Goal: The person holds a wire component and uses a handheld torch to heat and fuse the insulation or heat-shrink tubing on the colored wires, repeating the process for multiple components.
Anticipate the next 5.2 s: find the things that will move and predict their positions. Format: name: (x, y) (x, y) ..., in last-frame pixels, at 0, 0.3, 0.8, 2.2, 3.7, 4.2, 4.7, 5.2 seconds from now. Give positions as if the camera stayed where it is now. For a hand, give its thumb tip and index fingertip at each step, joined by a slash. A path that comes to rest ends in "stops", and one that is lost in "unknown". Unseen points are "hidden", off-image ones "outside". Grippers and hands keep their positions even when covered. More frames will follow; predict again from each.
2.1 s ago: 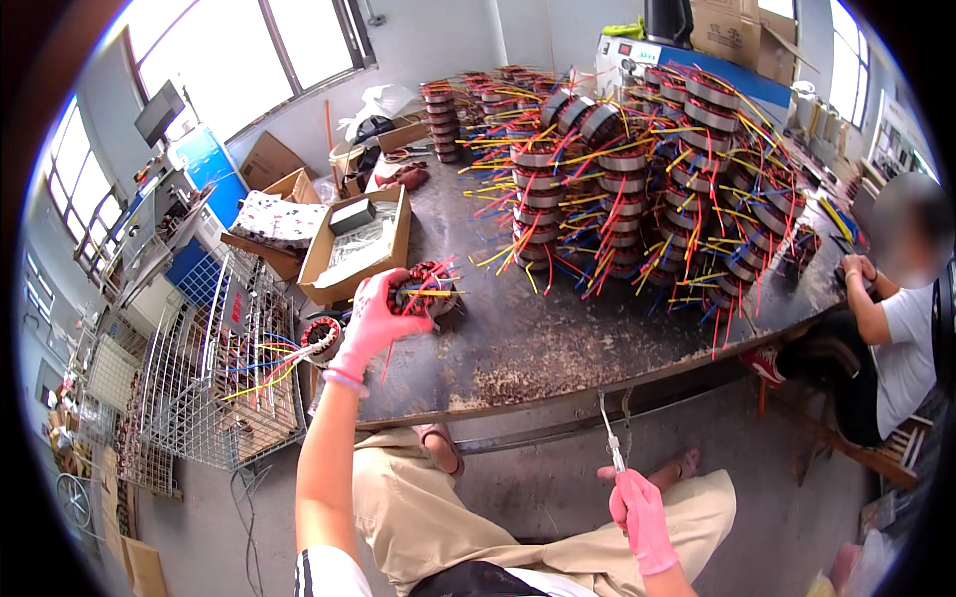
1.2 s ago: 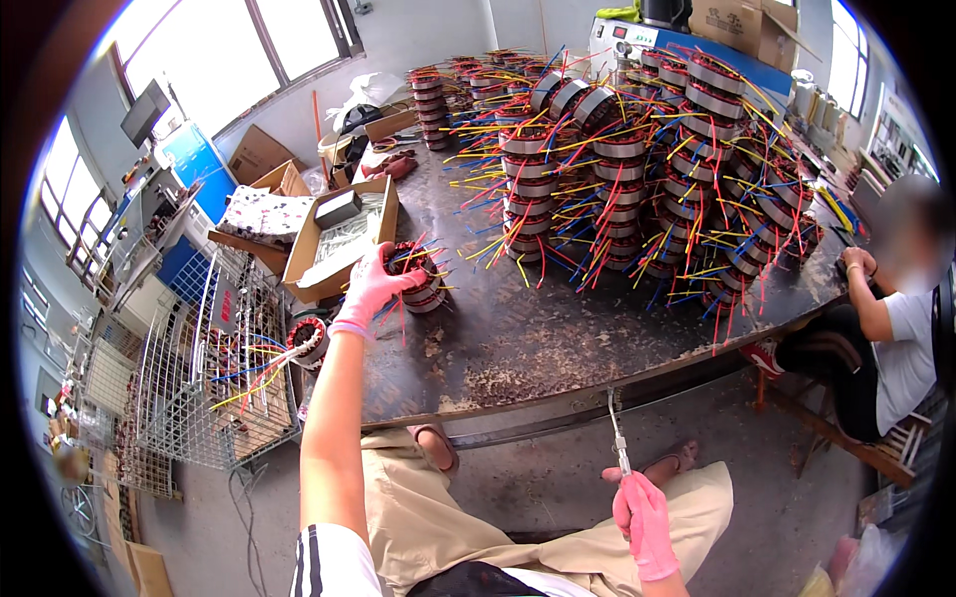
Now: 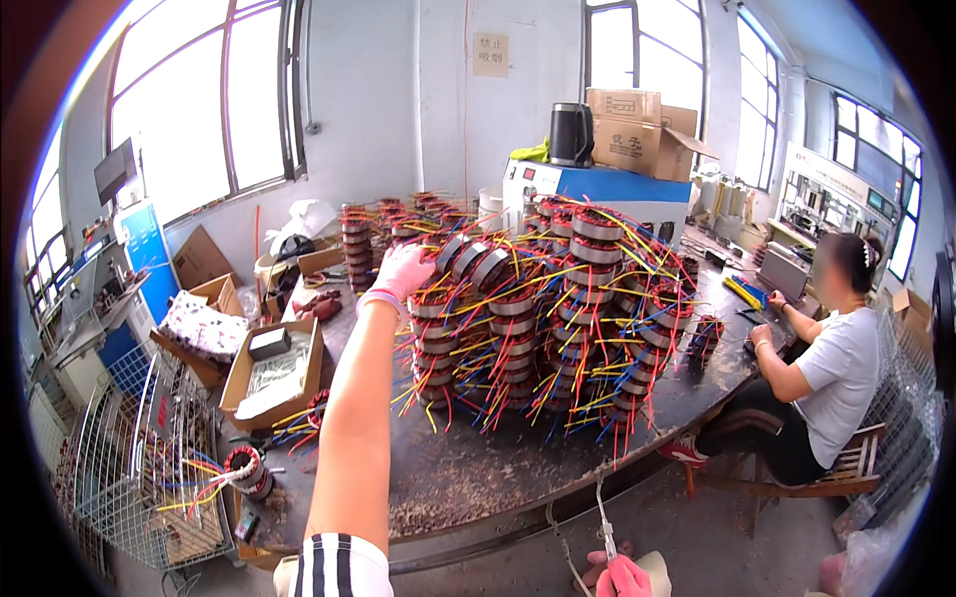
white handheld torch: (608, 537) (623, 519) (618, 530) (498, 575) (479, 580) (461, 585) stops
stator ring with colored wires: (429, 255) (430, 259) (391, 277) (392, 507) stops
left hand: (430, 264)/(423, 257) (443, 258)/(436, 252) (384, 317)/(382, 291) (405, 535)/(398, 472) (419, 525)/(391, 472) (389, 537)/(380, 477) stops
right hand: (616, 558)/(593, 557) (627, 542)/(605, 541) (624, 554)/(600, 554) (508, 595)/(494, 596) outside outside stops

